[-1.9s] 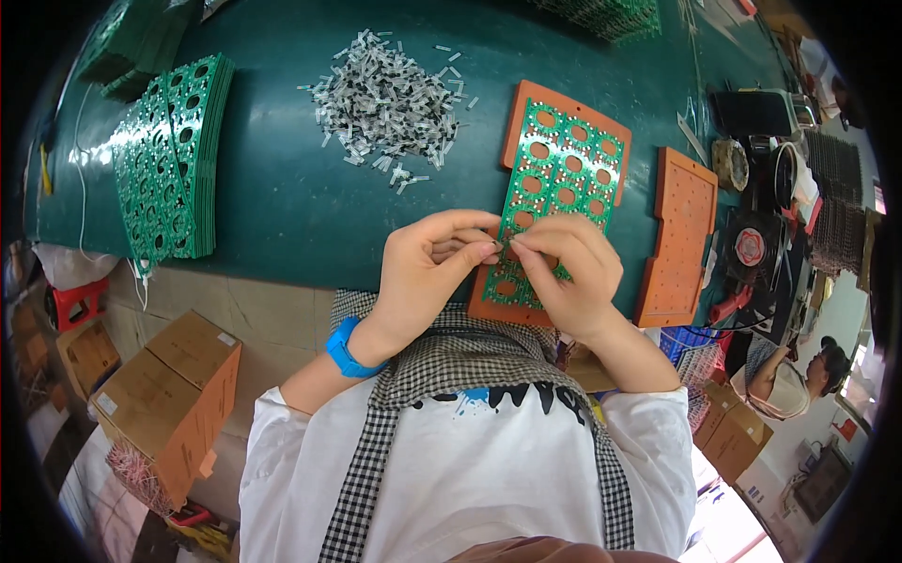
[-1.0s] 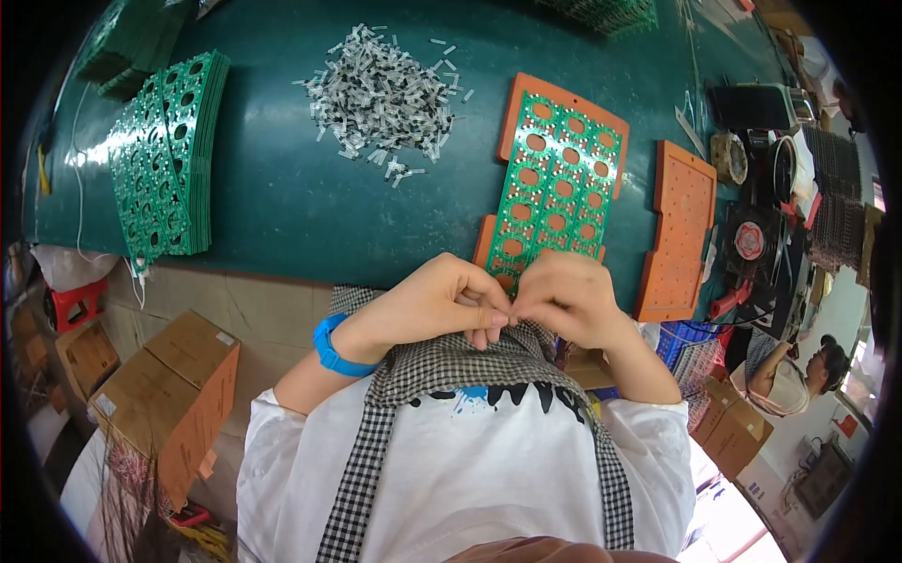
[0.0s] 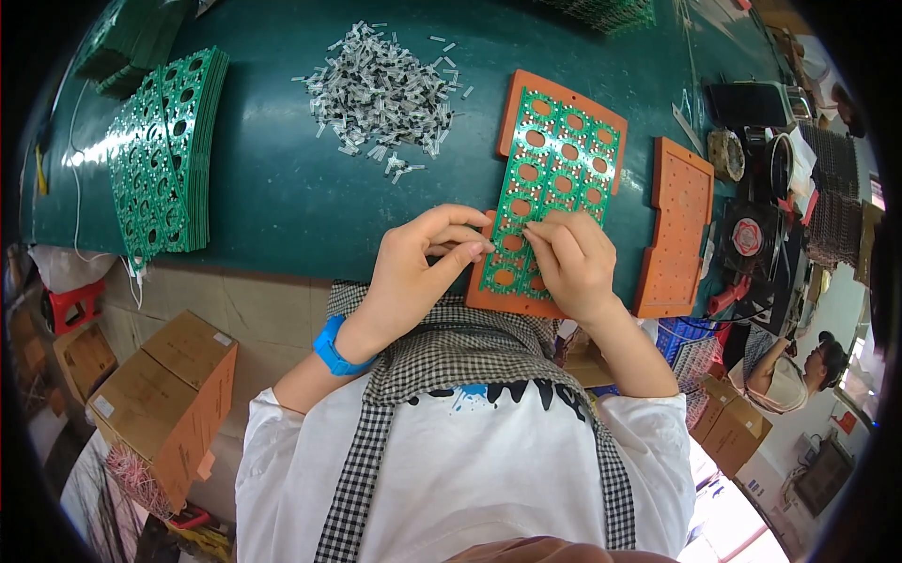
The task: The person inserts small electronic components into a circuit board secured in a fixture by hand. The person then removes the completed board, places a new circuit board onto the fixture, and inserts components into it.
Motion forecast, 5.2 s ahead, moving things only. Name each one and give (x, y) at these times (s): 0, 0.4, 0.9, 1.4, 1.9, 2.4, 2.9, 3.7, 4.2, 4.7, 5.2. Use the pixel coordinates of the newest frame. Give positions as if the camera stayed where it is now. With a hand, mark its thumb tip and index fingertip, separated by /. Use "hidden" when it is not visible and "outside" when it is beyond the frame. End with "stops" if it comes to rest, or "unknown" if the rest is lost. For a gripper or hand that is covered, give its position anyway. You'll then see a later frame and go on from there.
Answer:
small grey electronic component: hidden hidden (508, 295) (519, 256) (510, 261) hidden hidden hidden hidden hidden hidden
small grey electronic component: hidden hidden hidden hidden hidden (507, 286) (545, 270) (542, 265) hidden hidden hidden
small grey electronic component: hidden hidden hidden hidden hidden hidden hidden hidden hidden (507, 303) (527, 275)
left hand: (476, 243)/(481, 220) (477, 248)/(483, 224) (499, 292)/(515, 243) (445, 198)/(443, 175) (428, 181)/(424, 178) (496, 277)/(505, 240) (398, 172)/(386, 155) (407, 183)/(420, 160) (471, 245)/(472, 196) (514, 315)/(529, 223) (525, 305)/(562, 238)
right hand: (529, 235)/(537, 228) (529, 237)/(531, 225) (514, 288)/(512, 272) (523, 263)/(527, 254) (516, 266)/(523, 259) (514, 288)/(519, 265) (554, 272)/(555, 266) (552, 272)/(555, 266) (553, 287)/(544, 269) (523, 305)/(511, 290) (528, 304)/(530, 290)

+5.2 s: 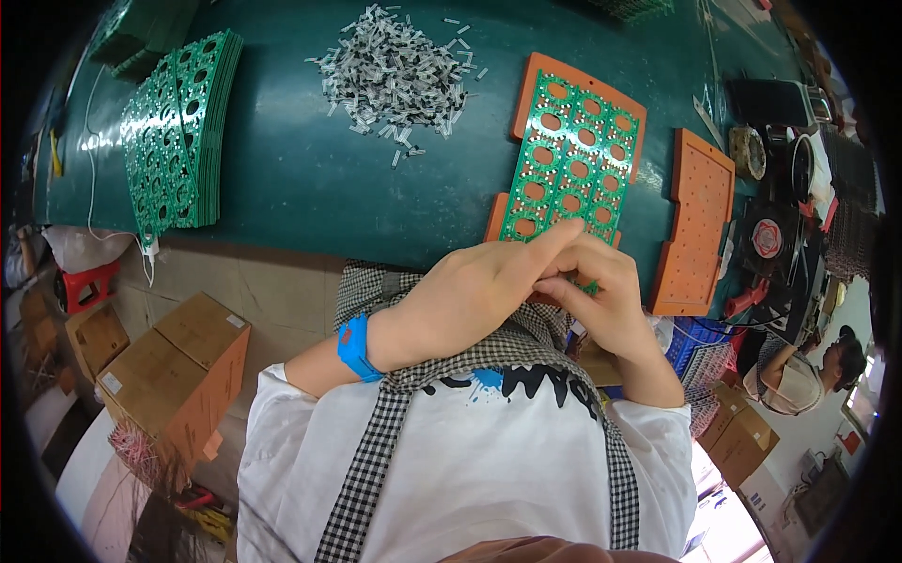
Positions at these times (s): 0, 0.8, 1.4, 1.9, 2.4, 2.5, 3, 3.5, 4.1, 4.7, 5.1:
small grey electronic component: (538, 261) (567, 224) (567, 223) (566, 222) hidden hidden hidden hidden hidden hidden hidden
small grey electronic component: hidden hidden (492, 212) (506, 227) (531, 259) (540, 262) (579, 191) stops
left hand: (534, 292)/(574, 222) (412, 157)/(414, 149) (482, 210)/(495, 192) (498, 228)/(498, 213) (523, 252)/(528, 211) (530, 260)/(539, 219) (500, 208)/(508, 200) (505, 218)/(508, 201) unknown
right hand: (537, 291)/(540, 277) (570, 227)/(578, 222) (571, 229)/(578, 222) (569, 227)/(577, 220) (553, 257)/(566, 233) (544, 269)/(554, 254) (587, 193)/(590, 189) (586, 193)/(590, 188) (582, 200)/(589, 186) (583, 197)/(588, 188) (579, 207)/(585, 188)

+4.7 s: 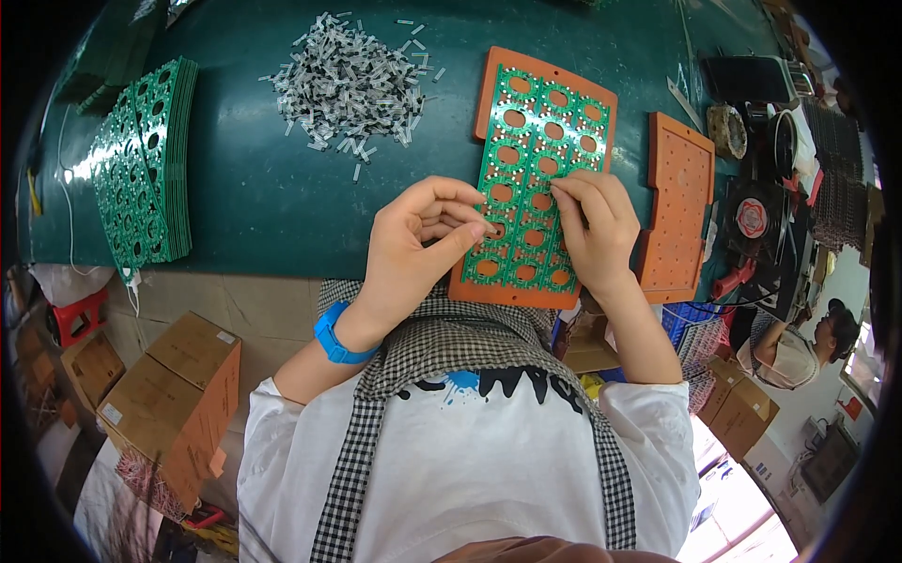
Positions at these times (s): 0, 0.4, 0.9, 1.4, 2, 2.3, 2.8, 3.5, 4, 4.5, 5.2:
small grey electronic component: (496, 232) (494, 233) (529, 187) (558, 149) (547, 154) hidden hidden hidden hidden hidden hidden
small grey electronic component: hidden hidden hidden hidden hidden hidden hidden (457, 138) (459, 127) (480, 174) (568, 114)
left hand: (479, 226)/(479, 200) (480, 228)/(480, 202) (479, 235)/(474, 209) (379, 169)/(363, 158) (374, 161)/(364, 149) (374, 154)/(368, 144) (371, 140)/(374, 115) (441, 143)/(447, 138) (414, 138)/(414, 108) (479, 187)/(482, 177) (405, 202)/(397, 183)
right hand: (556, 192)/(561, 183) (553, 203)/(558, 183) (542, 238)/(541, 229) (567, 153)/(571, 151) (559, 171)/(557, 154) (567, 171)/(568, 154) (538, 174)/(534, 156) (471, 139)/(470, 123) (467, 131)/(466, 131) (512, 199)/(497, 173) (573, 121)/(574, 119)

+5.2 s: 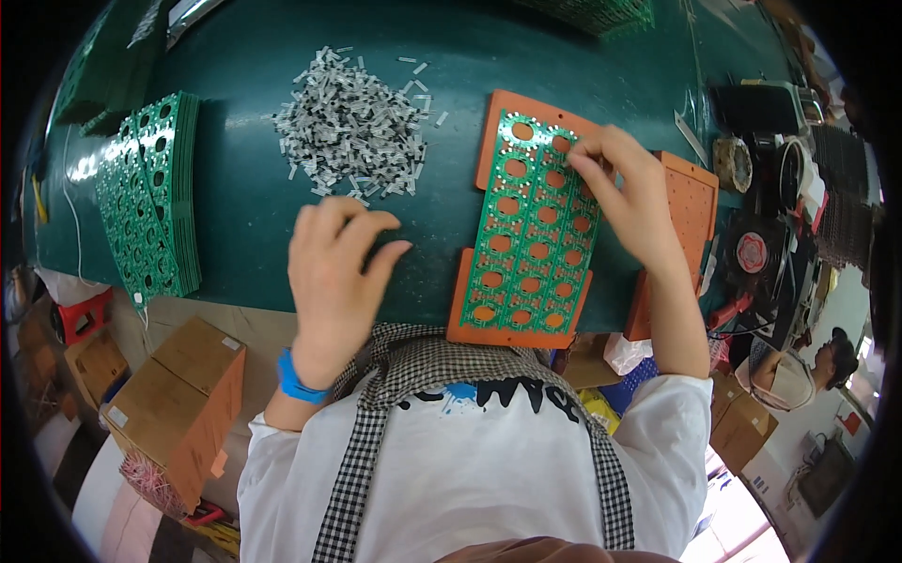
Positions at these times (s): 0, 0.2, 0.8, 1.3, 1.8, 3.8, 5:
small grey electronic component: (569, 156) (570, 135) (560, 162) (554, 171) hidden hidden hidden
small grey electronic component: hidden hidden (415, 236) (476, 245) (500, 260) (597, 140) hidden
left hand: (406, 247)/(398, 230) (382, 233)/(374, 222) (408, 245)/(406, 227) (460, 248)/(460, 211) (476, 264)/(467, 214) (385, 195)/(379, 189) (488, 237)/(482, 193)
right hand: (574, 164)/(576, 161) (577, 137)/(581, 136) (569, 165)/(576, 159) (562, 185)/(565, 166) (522, 236)/(529, 224) (604, 142)/(607, 139) (498, 259)/(516, 239)

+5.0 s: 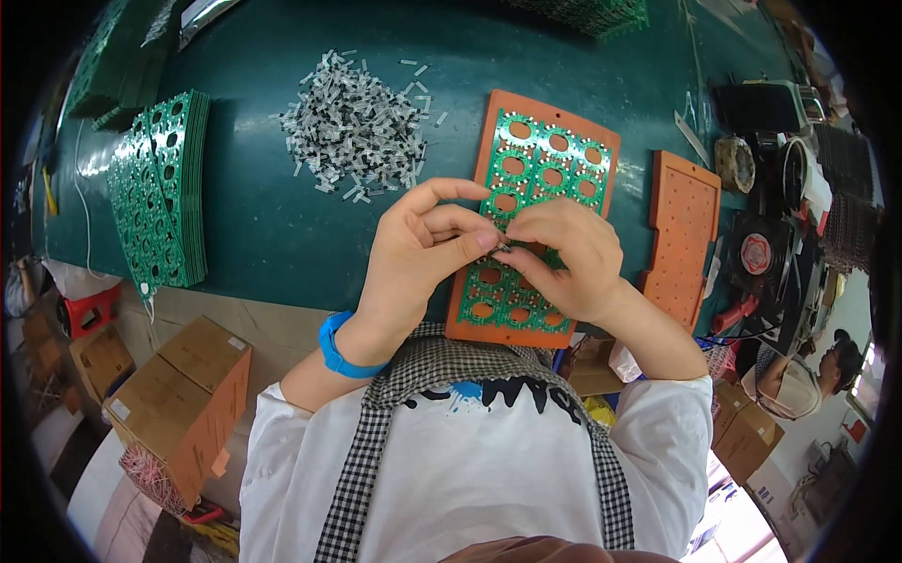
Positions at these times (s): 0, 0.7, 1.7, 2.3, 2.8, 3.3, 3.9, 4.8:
small grey electronic component: (503, 245) (548, 232) (590, 170) hidden hidden hidden hidden hidden
small grey electronic component: hidden hidden (502, 247) (589, 206) (586, 205) (587, 208) hidden hidden
small grey electronic component: hidden hidden hidden hidden hidden (444, 196) (485, 229) (507, 236)
left hand: (488, 232)/(483, 190) (489, 257)/(510, 234) (486, 249)/(492, 210) (422, 167)/(411, 140) (411, 178)/(408, 168) (427, 203)/(432, 183) (474, 231)/(477, 201) (478, 251)/(494, 221)
right hand: (498, 254)/(515, 233) (561, 223)/(560, 218) (603, 198)/(596, 170) (596, 208)/(599, 203) (590, 207)/(598, 202) (588, 213)/(595, 205) (493, 241)/(489, 209) (523, 230)/(517, 226)

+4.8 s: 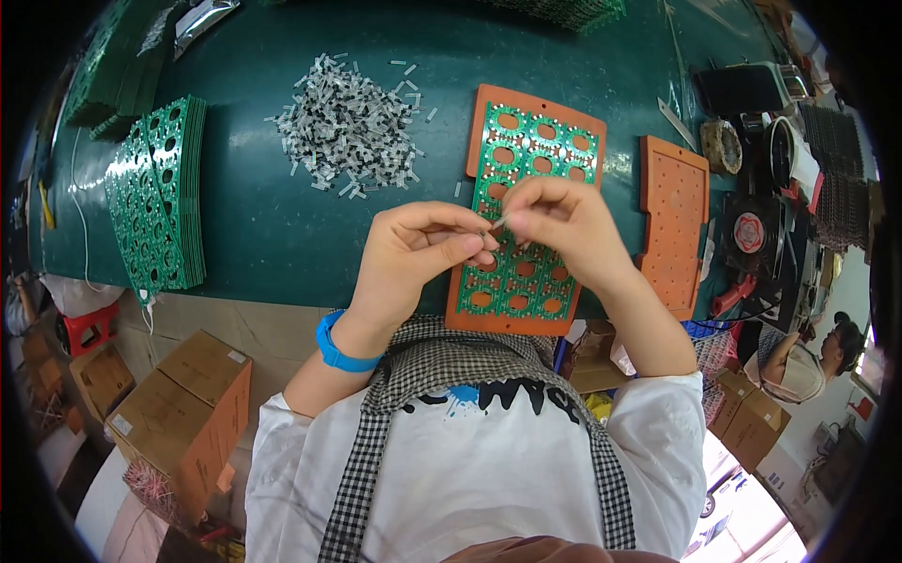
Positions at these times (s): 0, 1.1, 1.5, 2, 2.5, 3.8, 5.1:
small grey electronic component: (498, 224) (572, 223) (571, 223) hidden hidden hidden hidden
small grey electronic component: hidden hidden (471, 243) (497, 267) (568, 254) (562, 257) hidden
small grey electronic component: hidden hidden hidden hidden hidden (490, 263) (560, 286)
left hand: (471, 238)/(484, 210) (433, 215)/(437, 212) (458, 241)/(462, 239) (489, 266)/(491, 264) (465, 246)/(469, 244) (477, 258)/(484, 262) (412, 217)/(425, 195)
right hand: (513, 216)/(507, 213) (578, 225)/(583, 220) (575, 225)/(582, 220) (567, 253)/(566, 228) (571, 257)/(578, 251) (567, 263)/(573, 254) (566, 287)/(571, 281)

